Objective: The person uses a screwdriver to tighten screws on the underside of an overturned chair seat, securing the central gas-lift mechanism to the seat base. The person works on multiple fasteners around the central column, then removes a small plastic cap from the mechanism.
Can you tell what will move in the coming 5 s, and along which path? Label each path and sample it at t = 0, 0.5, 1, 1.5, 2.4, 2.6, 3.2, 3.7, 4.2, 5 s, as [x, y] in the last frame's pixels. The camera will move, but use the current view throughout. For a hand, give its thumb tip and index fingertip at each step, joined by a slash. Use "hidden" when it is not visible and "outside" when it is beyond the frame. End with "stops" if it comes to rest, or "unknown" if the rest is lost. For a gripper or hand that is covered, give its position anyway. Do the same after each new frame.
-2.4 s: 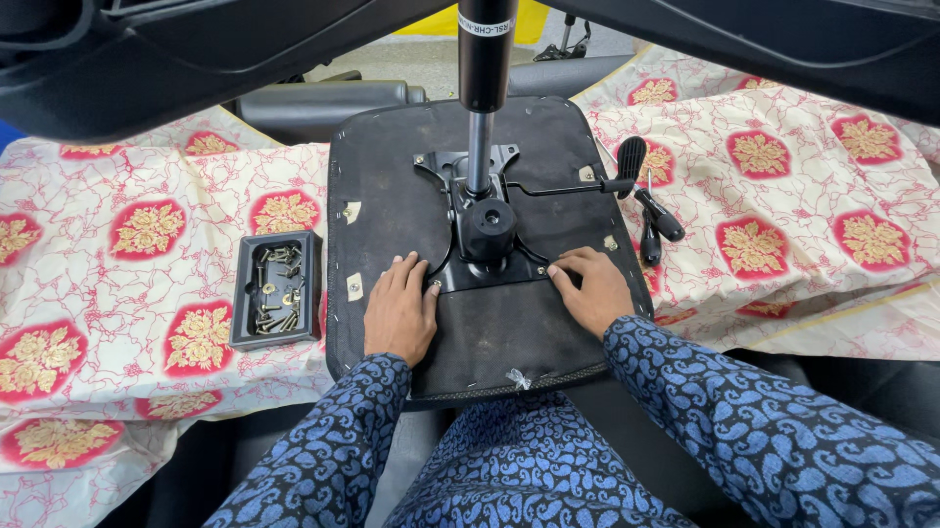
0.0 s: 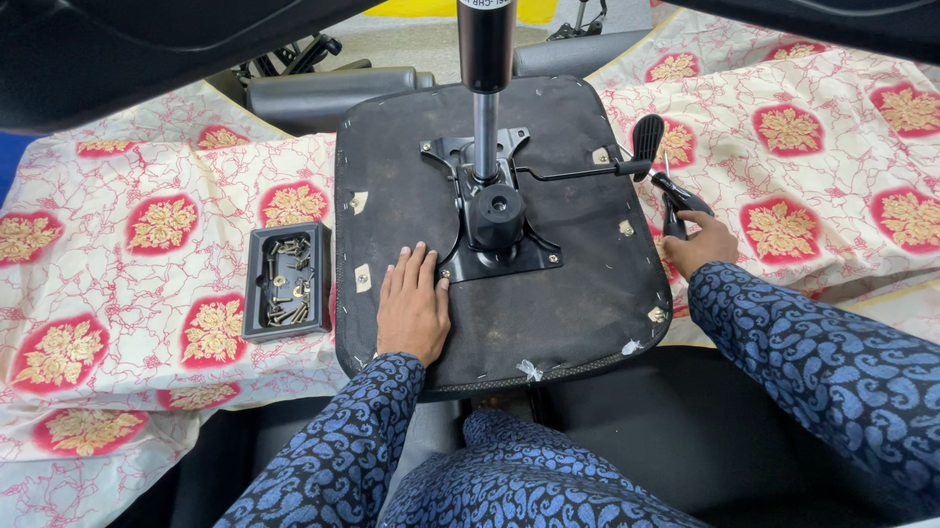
black-handled screwdriver: [673, 220] [673, 218] [699, 238] [725, 224] [613, 202] [601, 206] [601, 209] [598, 211] [592, 204] [586, 202]
right hand: [667, 240]/[682, 217] [662, 233]/[682, 242] [690, 251]/[717, 246] [741, 226]/[754, 233] [644, 157]/[653, 134] [621, 167]/[628, 145] [588, 204]/[627, 155] [585, 206]/[623, 156] [574, 206]/[607, 153] [575, 201]/[596, 150]

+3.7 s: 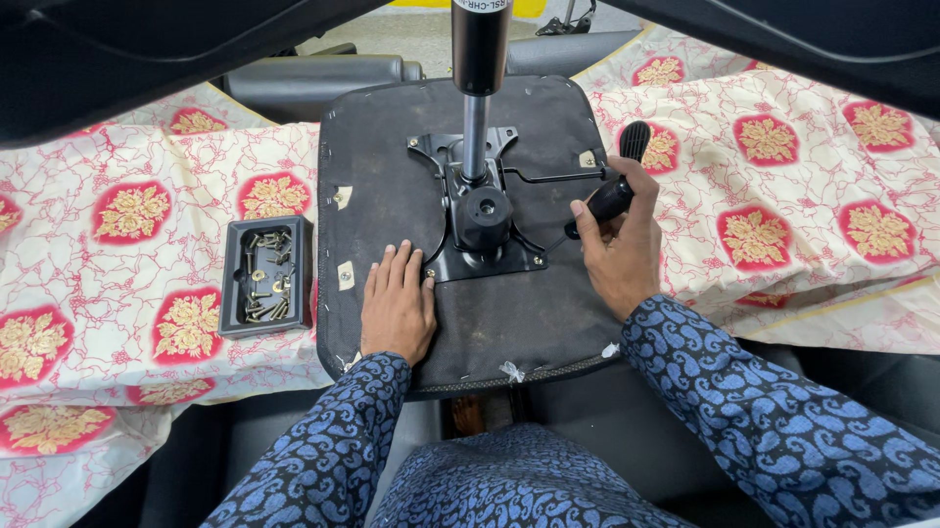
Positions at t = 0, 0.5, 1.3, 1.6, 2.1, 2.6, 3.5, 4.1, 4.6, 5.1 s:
black-handled screwdriver: [590, 214] [584, 209] [579, 206] [579, 206] [570, 206] [575, 201] stops
right hand: [577, 208]/[616, 160] [565, 208]/[601, 157] [567, 203]/[590, 153] [568, 189]/[589, 149] [569, 186]/[581, 136] [581, 170]/[586, 136] [579, 171]/[582, 154] [587, 162]/[582, 151] [611, 164]/[595, 147] [586, 176]/[589, 147]

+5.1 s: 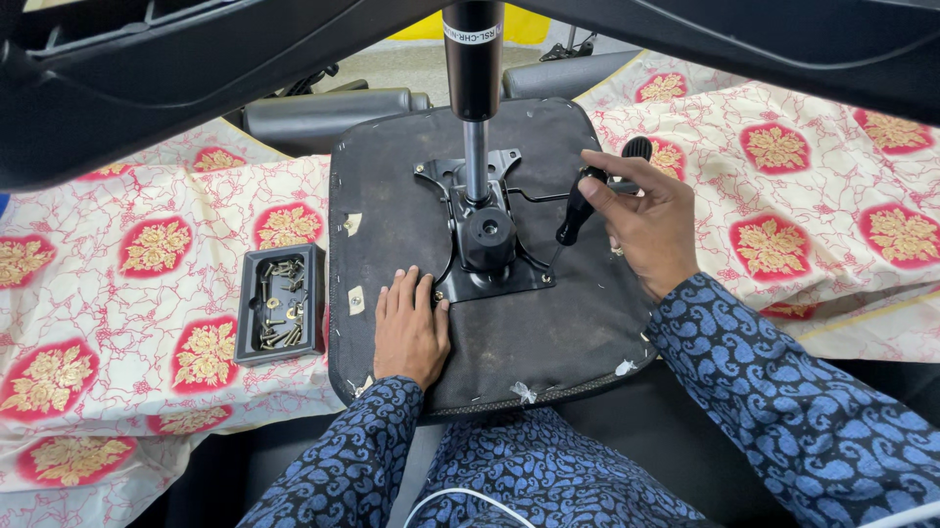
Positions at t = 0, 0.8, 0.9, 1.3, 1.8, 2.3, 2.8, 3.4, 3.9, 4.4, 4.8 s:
right hand: [581, 187]/[583, 159] [596, 174]/[584, 160] [590, 168]/[587, 159] [594, 176]/[579, 157] [579, 176]/[576, 157] [586, 163]/[588, 156] [595, 160]/[589, 150] [599, 170]/[587, 154] [588, 172]/[584, 148] [589, 168]/[593, 151] [600, 169]/[595, 157]

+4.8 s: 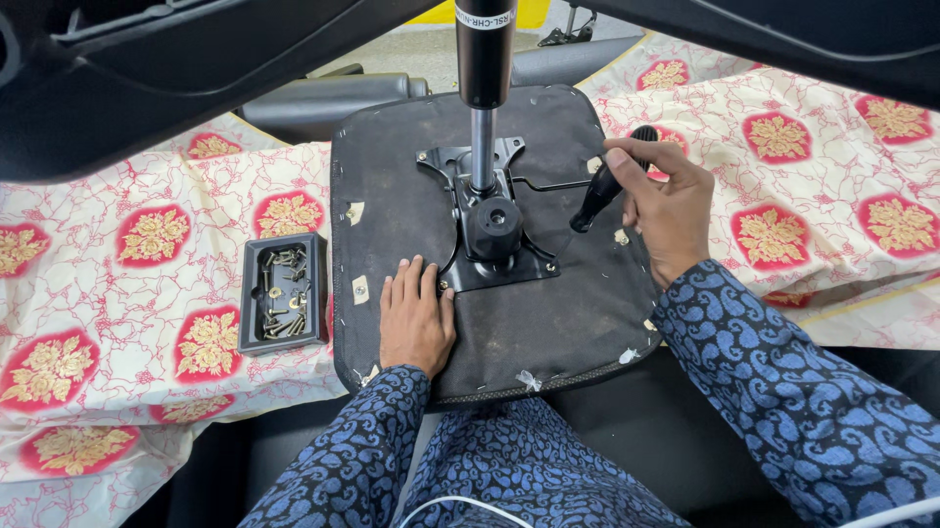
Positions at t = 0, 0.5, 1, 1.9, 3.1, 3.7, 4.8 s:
right hand: [614, 158]/[608, 147] [621, 167]/[605, 145] [595, 169]/[592, 143] [621, 165]/[604, 146] [609, 160]/[593, 148] [612, 167]/[594, 150] [599, 164]/[598, 146]

